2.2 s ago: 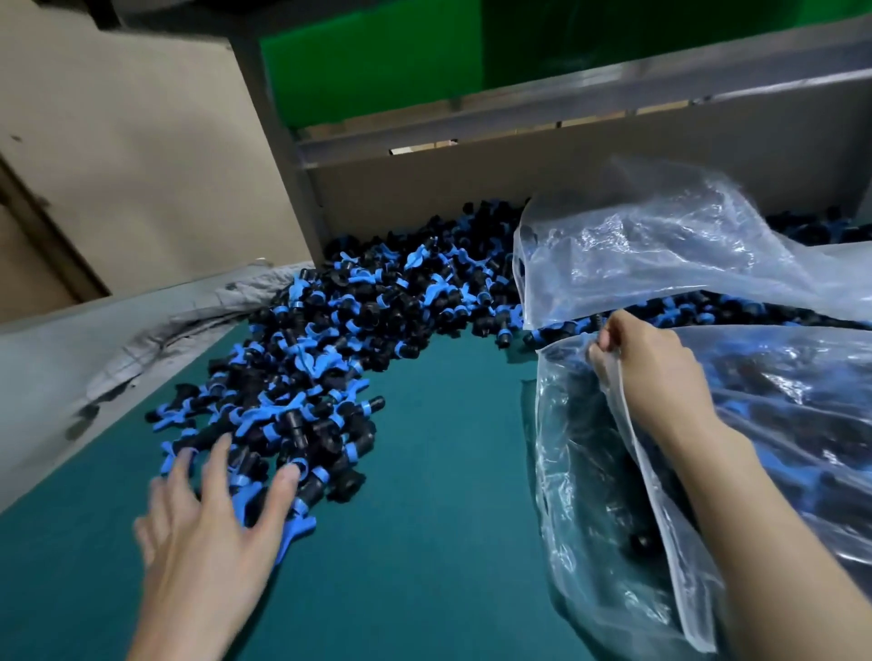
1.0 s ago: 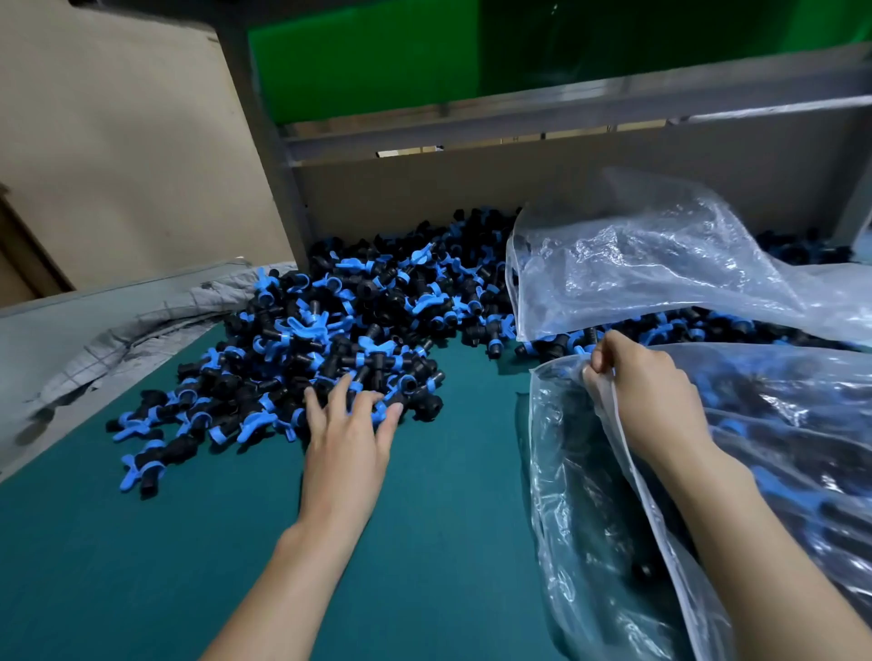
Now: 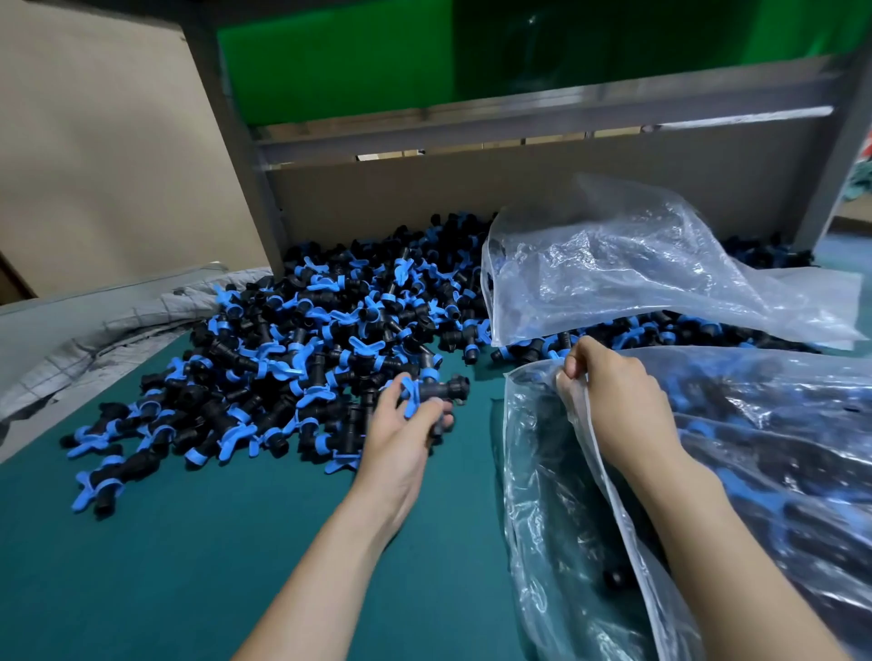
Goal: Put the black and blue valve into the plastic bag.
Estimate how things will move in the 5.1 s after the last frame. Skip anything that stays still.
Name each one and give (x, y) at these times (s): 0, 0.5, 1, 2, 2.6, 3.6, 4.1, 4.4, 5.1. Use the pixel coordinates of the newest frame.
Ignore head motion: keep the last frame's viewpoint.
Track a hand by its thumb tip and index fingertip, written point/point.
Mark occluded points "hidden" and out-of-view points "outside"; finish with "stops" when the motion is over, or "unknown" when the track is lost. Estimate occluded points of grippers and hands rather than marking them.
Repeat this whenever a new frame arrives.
clear plastic bag with valves inside: (688, 497) (689, 495) (689, 493) (689, 496) (686, 497) (806, 495) (845, 456) (825, 452) (696, 460)
black and blue valve: (429, 391) (436, 384) (446, 382) (418, 393) (427, 394) (578, 432) hidden hidden hidden
left hand: (441, 406)/(428, 377) (428, 402)/(431, 378) (421, 403)/(424, 384) (384, 395)/(399, 398) (394, 394)/(405, 406) (564, 399)/(580, 413) unknown
right hand: (564, 367)/(578, 378) (566, 368)/(579, 380) (565, 370)/(578, 381) (567, 373)/(580, 384) (565, 373)/(580, 386) (562, 306)/(574, 309) (597, 290)/(603, 287) (604, 280)/(617, 271) (574, 318)/(548, 306)

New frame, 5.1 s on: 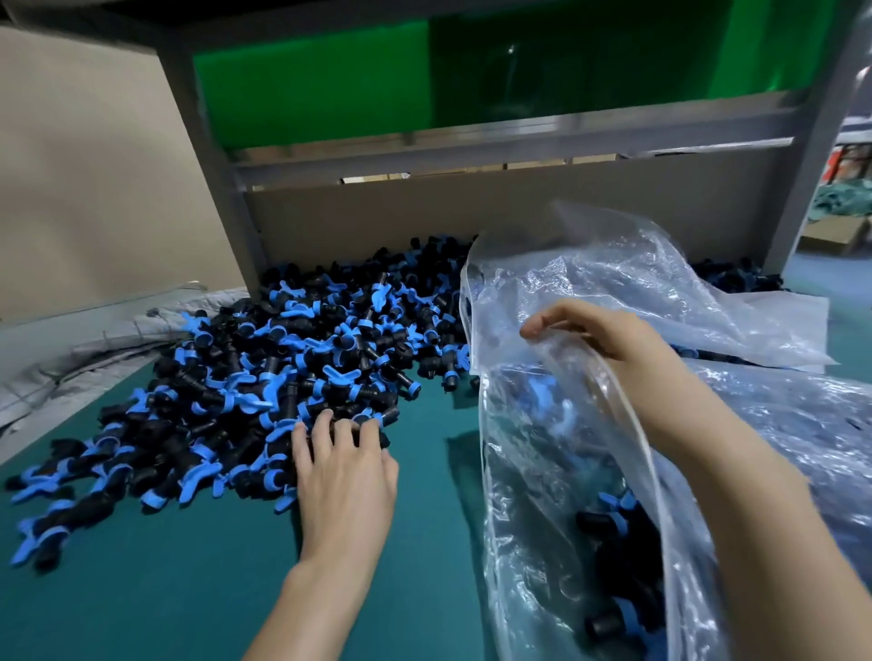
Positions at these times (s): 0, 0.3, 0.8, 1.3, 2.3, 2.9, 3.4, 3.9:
clear plastic bag with valves inside: (674, 504) (656, 500) (651, 503) (655, 502) (666, 499) (672, 506) (678, 522) (674, 520)
black and blue valve: (361, 433) (357, 432) (372, 439) (397, 432) (421, 449) (426, 436) (438, 419) (435, 420)
left hand: (375, 461)/(365, 440) (364, 445)/(354, 420) (348, 454)/(346, 427) (377, 418)/(376, 414) (419, 420)/(412, 405) (395, 412)/(404, 409) (396, 412)/(408, 425) (390, 411)/(403, 427)
right hand: (549, 351)/(521, 339) (619, 276)/(580, 262) (572, 372)/(553, 331) (612, 330)/(591, 328) (576, 326)/(587, 348) (574, 333)/(585, 359) stops

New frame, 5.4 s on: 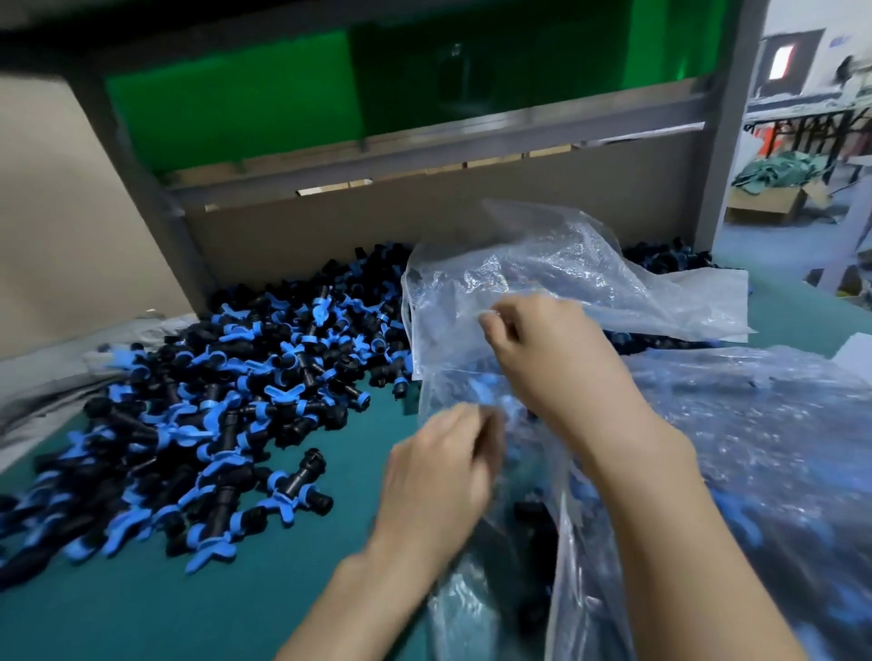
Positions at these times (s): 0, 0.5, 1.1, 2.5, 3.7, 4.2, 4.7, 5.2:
clear plastic bag with valves inside: (654, 497) (617, 501) (615, 502) (607, 504) (650, 504) (678, 503) (640, 498) (607, 500)
black and blue valve: (297, 488) (306, 468) (308, 464) (363, 452) (448, 445) hidden hidden hidden
left hand: (499, 425)/(496, 444) (320, 480)/(295, 464) (297, 481)/(278, 476) (310, 468)/(323, 459) (382, 460)/(380, 435) unknown
right hand: (487, 309)/(506, 345) (489, 331)/(510, 366) (485, 327)/(509, 363) (484, 330)/(509, 367) (485, 323)/(506, 359) (486, 308)/(508, 343) (482, 322)/(504, 352) (488, 350)/(506, 380)

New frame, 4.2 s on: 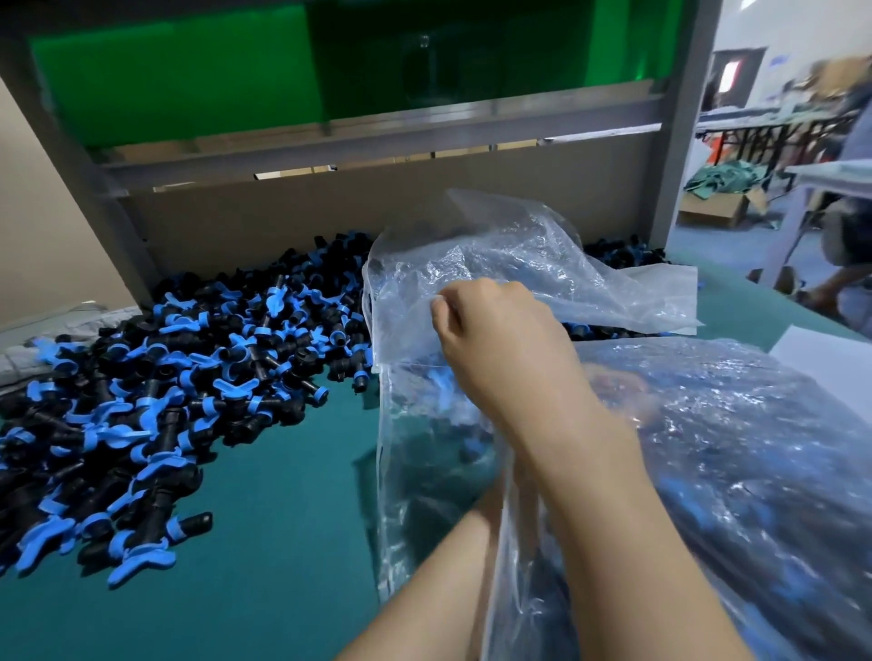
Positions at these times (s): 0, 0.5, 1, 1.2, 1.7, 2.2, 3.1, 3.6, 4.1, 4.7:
clear plastic bag with valves inside: (634, 491) (597, 487) (566, 490) (567, 488) (565, 488) (563, 488) (624, 487) (629, 485) (603, 489) (587, 487)
black and blue valve: (266, 413) (266, 413) (247, 421) (251, 416) (321, 409) (289, 396) (464, 433) hidden hidden hidden
black and blue valve: (150, 534) (150, 534) (150, 534) (150, 534) (150, 534) (150, 534) (150, 534) (150, 534) (150, 534) (278, 497)
right hand: (447, 297)/(469, 333) (443, 311)/(465, 342) (450, 340)/(468, 371) (452, 342)/(469, 371) (448, 342)/(469, 371) (450, 344)/(468, 373) (437, 306)/(459, 341) (442, 299)/(463, 335) (439, 330)/(455, 360) (443, 338)/(462, 371)

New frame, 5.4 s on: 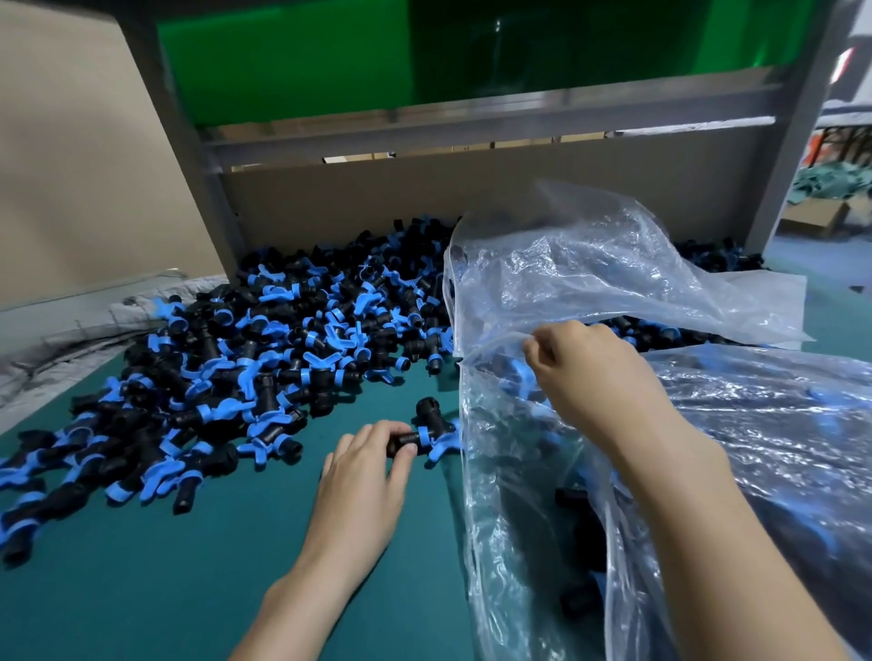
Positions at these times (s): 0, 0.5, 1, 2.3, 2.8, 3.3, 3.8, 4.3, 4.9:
clear plastic bag with valves inside: (668, 493) (656, 490) (653, 491) (716, 493) (671, 489) (661, 490) (655, 490) stops
black and blue valve: (433, 435) (406, 424) (406, 424) hidden hidden hidden hidden hidden hidden
black and blue valve: (270, 440) (270, 440) (270, 440) (270, 440) (270, 420) (320, 433) (397, 434) (412, 417) (402, 414)
left hand: (413, 440)/(413, 432) (354, 413)/(369, 464) (352, 411)/(363, 466) unknown
right hand: (541, 334)/(564, 370) (540, 337)/(562, 369) (538, 338)/(563, 371) (549, 296)/(572, 338) (547, 323)/(566, 360) (546, 327)/(567, 362) stops

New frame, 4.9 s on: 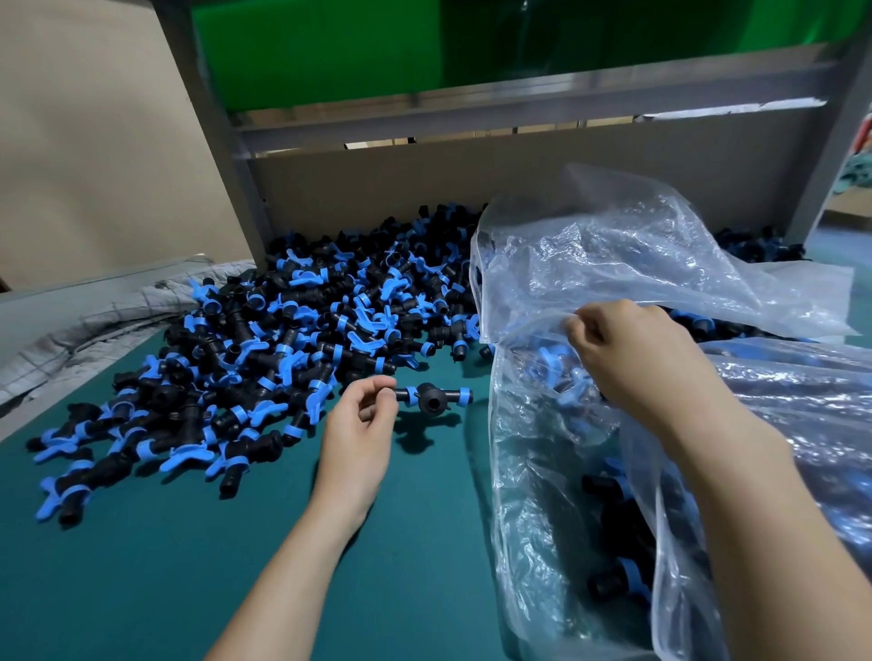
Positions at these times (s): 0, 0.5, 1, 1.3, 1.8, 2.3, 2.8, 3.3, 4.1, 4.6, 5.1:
clear plastic bag with valves inside: (684, 480) (684, 481) (717, 487) (762, 497) (800, 503) (753, 489) (713, 489) (705, 486) (693, 484) stops
black and blue valve: (429, 398) (421, 392) (497, 389) (507, 360) hidden hidden hidden hidden hidden hidden hidden
black and blue valve: (352, 371) (352, 371) (352, 371) (352, 371) (352, 371) (352, 371) (352, 371) (367, 365) (407, 385) (405, 366) (408, 361)
left hand: (386, 390)/(397, 384) (377, 385)/(390, 384) (445, 381)/(453, 371) (459, 362)/(457, 350) unknown
right hand: (580, 316)/(602, 355) (578, 314)/(598, 352) (581, 305)/(600, 342) (580, 292)/(599, 333) (582, 272)/(599, 316) (579, 285)/(603, 323) (578, 309)/(601, 348) stops

